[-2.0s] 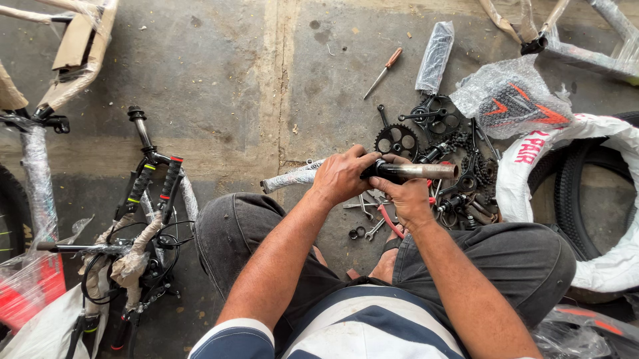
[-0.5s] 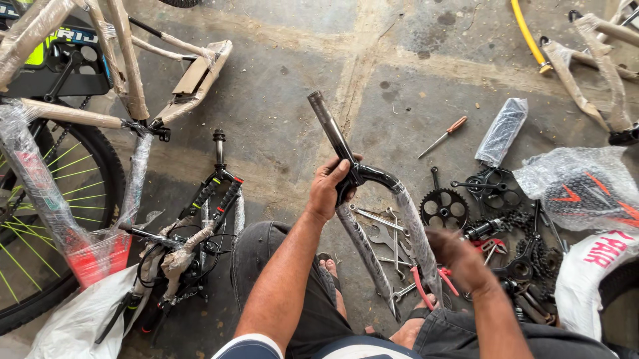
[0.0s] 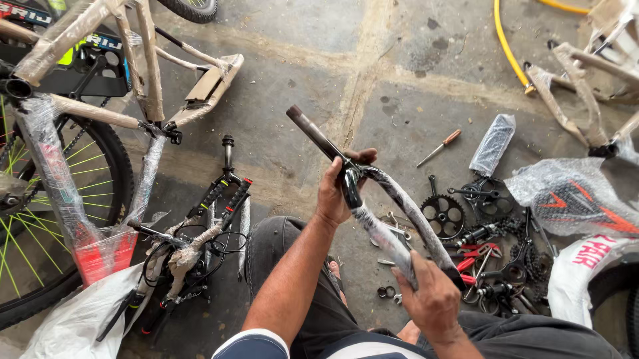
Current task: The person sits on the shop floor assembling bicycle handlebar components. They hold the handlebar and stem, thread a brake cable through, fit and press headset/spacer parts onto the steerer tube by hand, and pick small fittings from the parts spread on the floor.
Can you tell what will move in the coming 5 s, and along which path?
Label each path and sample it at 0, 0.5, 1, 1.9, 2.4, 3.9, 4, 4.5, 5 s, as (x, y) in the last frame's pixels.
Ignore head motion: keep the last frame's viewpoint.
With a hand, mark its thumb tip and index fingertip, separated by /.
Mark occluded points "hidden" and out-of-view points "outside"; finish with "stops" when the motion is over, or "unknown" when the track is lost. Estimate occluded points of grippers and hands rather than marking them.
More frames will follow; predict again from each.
black fork with wrapped legs and bare steerer tube: (354, 179) (358, 179) (366, 192) (373, 183) (375, 182) (383, 184) (387, 187) (368, 181) (381, 186)
red-handled pliers: hidden hidden hidden (440, 289) (424, 258) (420, 232) (410, 228) (402, 283) (419, 217)
left hand: (339, 140)/(363, 138) (315, 140)/(383, 134) (374, 158)/(375, 159) (382, 184)/(379, 173) (375, 184)/(376, 169) (395, 188)/(387, 169) (392, 191)/(384, 172) (383, 183)/(372, 163) (403, 183)/(394, 152)
right hand: (391, 267)/(412, 244) (391, 272)/(402, 251) (401, 249)/(414, 232) (403, 261)/(415, 252) (413, 229)/(431, 226) (406, 218)/(420, 184) (398, 221)/(412, 184) (377, 286)/(379, 253) (406, 220)/(409, 173)

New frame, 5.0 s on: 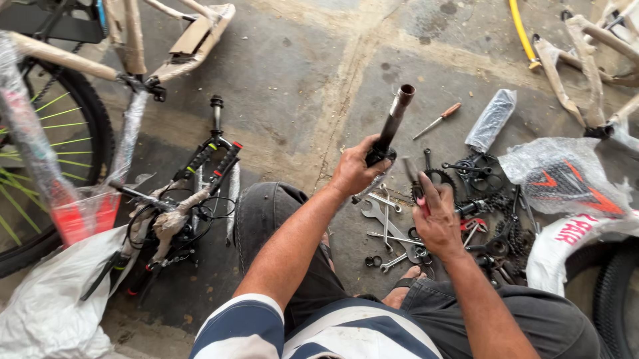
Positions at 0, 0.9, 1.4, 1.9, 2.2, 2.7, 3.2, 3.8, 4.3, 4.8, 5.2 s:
black fork with wrapped legs and bare steerer tube: (379, 157) (375, 155) (372, 149) (354, 155) (347, 156) (381, 164) (403, 179) (387, 180) (294, 145) (138, 224) (197, 283)
red-handled pliers: (418, 191) (425, 189) (449, 237) (377, 252) (393, 241) (409, 232) (415, 195) (405, 208) (408, 248) (398, 249) (401, 250)
left hand: (404, 154)/(397, 119) (402, 156)/(393, 123) (373, 124)/(377, 108) (358, 108)/(373, 112) (342, 100)/(362, 104) (399, 152)/(396, 130) (418, 182)/(419, 154) (398, 186)/(399, 166) (322, 131)/(310, 117) (110, 226)/(79, 209) (233, 264)/(219, 255)
right hand: (404, 193)/(413, 143) (414, 190)/(433, 156) (421, 231)/(426, 215) (358, 245)/(371, 230) (372, 228)/(381, 226) (390, 221)/(405, 202) (404, 180)/(430, 142) (396, 199)/(404, 162) (375, 260)/(393, 233) (363, 251)/(378, 234) (370, 255)/(383, 235)

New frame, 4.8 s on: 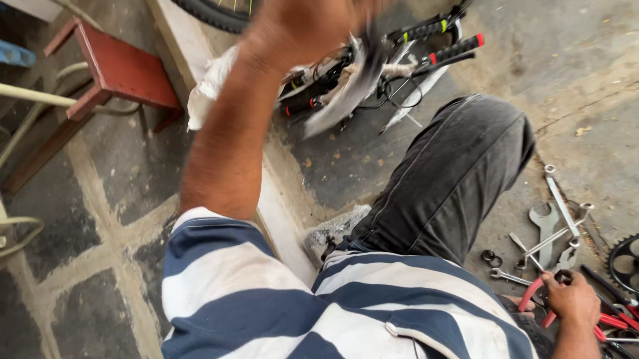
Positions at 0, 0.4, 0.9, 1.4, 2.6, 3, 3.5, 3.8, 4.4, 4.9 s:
black fork with wrapped legs and bare steerer tube: (367, 50) (351, 143) (364, 144) (344, 143) (344, 143) hidden hidden hidden hidden hidden
black fork with wrapped legs and threaded steerer tube: (451, 25) (451, 25) (451, 25) (451, 25) outside outside outside outside outside outside
red-handled pliers: (554, 279) (554, 283) (560, 285) (564, 281) (581, 292) stops
left hand: (351, 33)/outside (387, 152)/(381, 135) (415, 151)/(412, 144) (421, 108)/(418, 68) (433, 98)/(462, 21) (630, 124)/outside outside outside outside outside
right hand: (526, 250)/(557, 250) (527, 259)/(558, 254) (543, 264)/(577, 258) (539, 259)/(574, 251) (604, 233)/(633, 224) outside outside outside outside outside

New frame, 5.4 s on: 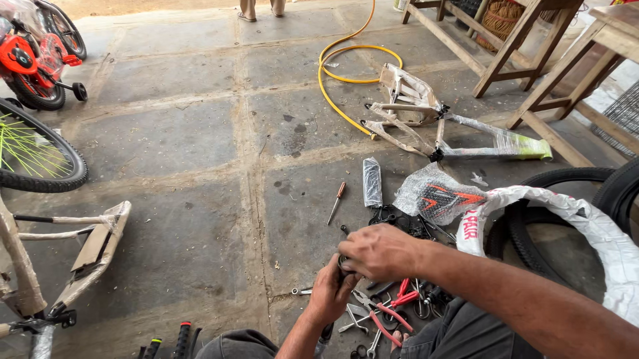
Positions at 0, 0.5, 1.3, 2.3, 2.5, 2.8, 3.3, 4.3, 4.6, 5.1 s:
left hand: (371, 261)/(362, 251) (369, 261)/(360, 252) (372, 263)/(364, 250) (367, 268)/(360, 252) (368, 270)/(360, 257) (367, 270)/(361, 252) (369, 265)/(360, 254) (371, 272)/(362, 253) (371, 275)/(363, 257) (376, 281)/(364, 257)
right hand: (352, 271)/(347, 255) (352, 274)/(342, 256) (354, 280)/(340, 265) (347, 278)/(334, 257) (352, 277)/(348, 260) (352, 277)/(344, 259) (352, 273)/(346, 253) (355, 286)/(347, 263) (355, 286)/(347, 266) (366, 280)/(348, 269)

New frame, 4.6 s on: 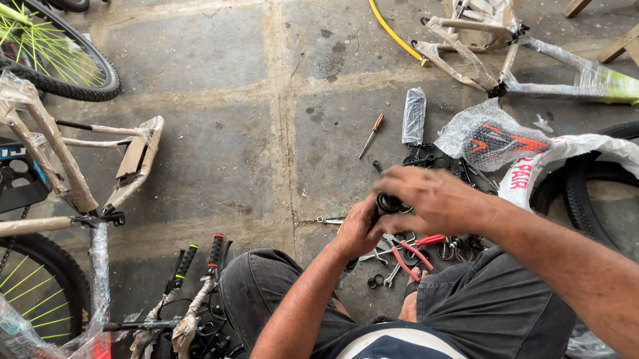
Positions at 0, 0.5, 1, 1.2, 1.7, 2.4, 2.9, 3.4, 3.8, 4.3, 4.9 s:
black headset locknut: (389, 202) (389, 202) (407, 181) hidden hidden hidden hidden hidden hidden hidden hidden
left hand: (408, 211)/(401, 192) (412, 218)/(402, 192) (407, 206)/(399, 193) (400, 201)/(404, 195) (420, 221)/(401, 196) (403, 198)/(391, 195) (410, 203)/(398, 184) (405, 204)/(393, 193) (407, 206)/(394, 197) (401, 217)/(396, 191) (393, 214)/(396, 200)
right hand: (388, 220)/(381, 198) (401, 215)/(383, 202) (401, 181)/(400, 184) (408, 170)/(405, 171) (384, 196)/(371, 178) (403, 202)/(367, 179) (392, 205)/(360, 182) (388, 203)/(389, 177) (399, 206)/(386, 185) (399, 189)/(413, 184) (375, 274)/(371, 257)

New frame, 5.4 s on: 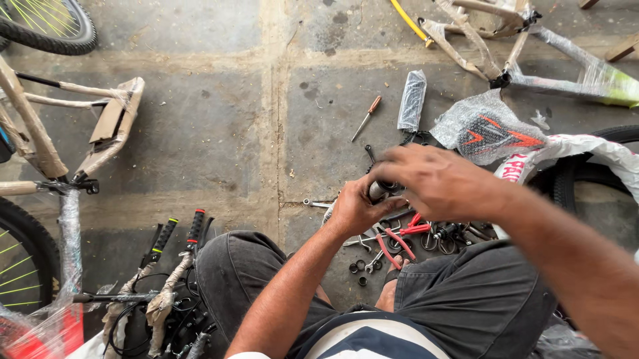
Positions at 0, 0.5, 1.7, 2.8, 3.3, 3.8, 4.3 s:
black fork with wrapped legs and threaded steerer tube: (375, 193) (376, 195) (350, 205) (288, 177) (261, 178) (259, 168) (302, 155)
black headset cups and bearing rings: (385, 185) (387, 182) (351, 201) (391, 211) (368, 238) (374, 228) (372, 243)
left hand: (411, 199)/(402, 176) (411, 204)/(393, 186) (355, 219)/(342, 178) (288, 169)/(277, 137) (249, 159)/(254, 131) (271, 152)/(256, 128) (324, 147)/(304, 126)
right hand: (392, 194)/(362, 171) (390, 197)/(387, 170) (345, 215)/(351, 184) (382, 185)/(373, 179) (355, 216)/(342, 211) (367, 198)/(358, 197) (361, 231)/(363, 226)

